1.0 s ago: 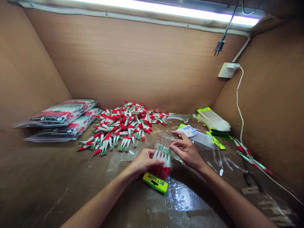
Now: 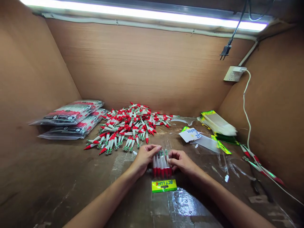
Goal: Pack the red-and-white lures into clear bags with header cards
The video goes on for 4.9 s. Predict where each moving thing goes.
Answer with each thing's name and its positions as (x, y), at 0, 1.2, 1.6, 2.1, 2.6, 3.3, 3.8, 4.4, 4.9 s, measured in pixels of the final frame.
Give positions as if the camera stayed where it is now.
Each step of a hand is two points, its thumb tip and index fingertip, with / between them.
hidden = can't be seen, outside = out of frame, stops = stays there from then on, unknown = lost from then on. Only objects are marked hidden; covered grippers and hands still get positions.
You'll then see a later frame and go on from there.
clear bag of lures with yellow header card: (162, 170) (165, 177) (165, 179) (165, 177) (163, 186) (166, 175) (166, 174) (164, 177) (164, 177)
left hand: (162, 147)/(163, 149) (165, 151)/(166, 153) (165, 151)/(167, 154) (165, 150)/(167, 150) (166, 156)/(170, 159) (163, 147)/(164, 143) (166, 148)/(167, 145) (161, 155)/(161, 154) (159, 155)/(161, 154)
right hand: (167, 160)/(168, 159) (169, 152)/(171, 157) (169, 152)/(172, 158) (170, 152)/(171, 149) (165, 153)/(165, 155) unknown

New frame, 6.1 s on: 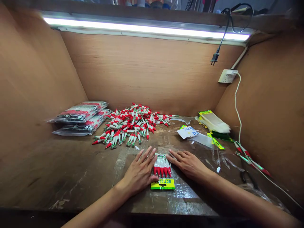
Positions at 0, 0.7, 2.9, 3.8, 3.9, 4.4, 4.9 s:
clear bag of lures with yellow header card: (162, 171) (161, 150) hidden hidden hidden hidden hidden
white cardboard sleeve with blue lettering: (187, 132) (187, 132) (170, 124) (151, 153) (152, 155) (154, 154) (156, 153)
red-and-white lure: hidden hidden hidden (155, 114) (159, 115) (167, 135) (165, 137)
left hand: (159, 178)/(160, 157) (162, 141)/(161, 141) (127, 171)/(121, 147) (150, 168)/(154, 142) (151, 170)/(156, 144) (148, 169)/(157, 146) (151, 167)/(157, 145)
right hand: (180, 164)/(167, 156) (171, 142)/(170, 141) (170, 142)/(172, 127) (152, 116)/(153, 119) (157, 118)/(156, 121) (171, 140)/(171, 138) (171, 141)/(170, 140)

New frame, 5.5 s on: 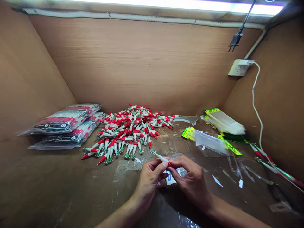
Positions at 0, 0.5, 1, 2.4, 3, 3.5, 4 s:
white cardboard sleeve with blue lettering: (169, 178) (169, 178) (174, 171) (167, 177) stops
red-and-white lure: (161, 158) (166, 156) (303, 164) (168, 167) (169, 169) (169, 169) (166, 166)
left hand: (167, 162)/(171, 160) (173, 166)/(174, 159) (171, 176)/(173, 165) (173, 171)/(176, 180) (172, 174)/(175, 182) (173, 175)/(176, 182) (171, 170)/(174, 168)
right hand: (171, 169)/(169, 167) (171, 162)/(169, 160) outside (173, 169)/(171, 176) (175, 171)/(174, 176) (173, 170)/(175, 175) (191, 154)/(191, 140)

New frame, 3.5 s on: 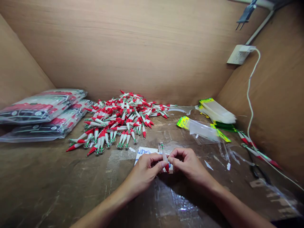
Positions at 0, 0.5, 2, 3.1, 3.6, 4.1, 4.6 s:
white cardboard sleeve with blue lettering: (151, 156) (151, 156) (151, 156) (151, 156) (151, 156) (151, 156) (159, 165)
red-and-white lure: (164, 158) (162, 154) (159, 150) (161, 150) (160, 153) (162, 151) (178, 137)
left hand: (169, 163)/(172, 170) (166, 158)/(169, 156) (166, 154)/(167, 151) (158, 160)/(166, 151) (158, 160)/(163, 156) (160, 162)/(165, 153) (149, 178)/(156, 147)
right hand: (168, 158)/(170, 163) (187, 142)/(187, 128) (168, 159)/(162, 156) (173, 157)/(170, 156) (171, 163)/(168, 163) (173, 158)/(170, 158) (189, 142)/(187, 138)

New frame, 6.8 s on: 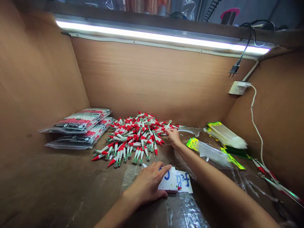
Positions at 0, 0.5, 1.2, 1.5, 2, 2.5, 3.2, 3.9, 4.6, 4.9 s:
white cardboard sleeve with blue lettering: (174, 181) (175, 178) (177, 167) (176, 168) (174, 173) (175, 179) (173, 179) (175, 181) stops
red-and-white lure: hidden (184, 150) (189, 156) (182, 165) (181, 177) (179, 177) (179, 177) hidden hidden hidden
red-and-white lure: hidden hidden hidden hidden hidden hidden (169, 128) (170, 164) (174, 169) (174, 169)
left hand: (166, 197)/(173, 168) (165, 192)/(173, 167) (166, 179)/(171, 154) (167, 181)/(172, 155) (168, 187)/(175, 159) (170, 195)/(174, 163) (170, 183)/(173, 161) (171, 164)/(172, 162) (177, 170)/(177, 173) (177, 170)/(179, 173)

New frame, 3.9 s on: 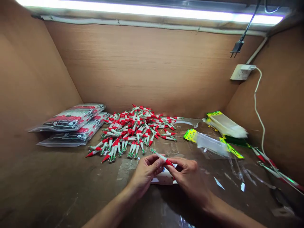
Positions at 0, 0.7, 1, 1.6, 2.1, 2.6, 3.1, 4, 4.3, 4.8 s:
red-and-white lure: (162, 158) (166, 163) (166, 164) (166, 165) (165, 164) stops
left hand: (163, 159)/(165, 156) (169, 165)/(170, 167) (169, 165)/(171, 167) (169, 165)/(172, 165) (169, 165)/(170, 167) (169, 165)/(172, 167) (169, 164)/(170, 165) (165, 162)/(169, 161) (166, 162)/(169, 163) (166, 162)/(167, 168)
right hand: (166, 165)/(163, 162) (169, 165)/(169, 169) (169, 166)/(168, 170) (170, 166)/(170, 171) (172, 168)/(169, 170) (173, 167)/(171, 171) (171, 165)/(169, 167) (171, 167)/(167, 171) stops

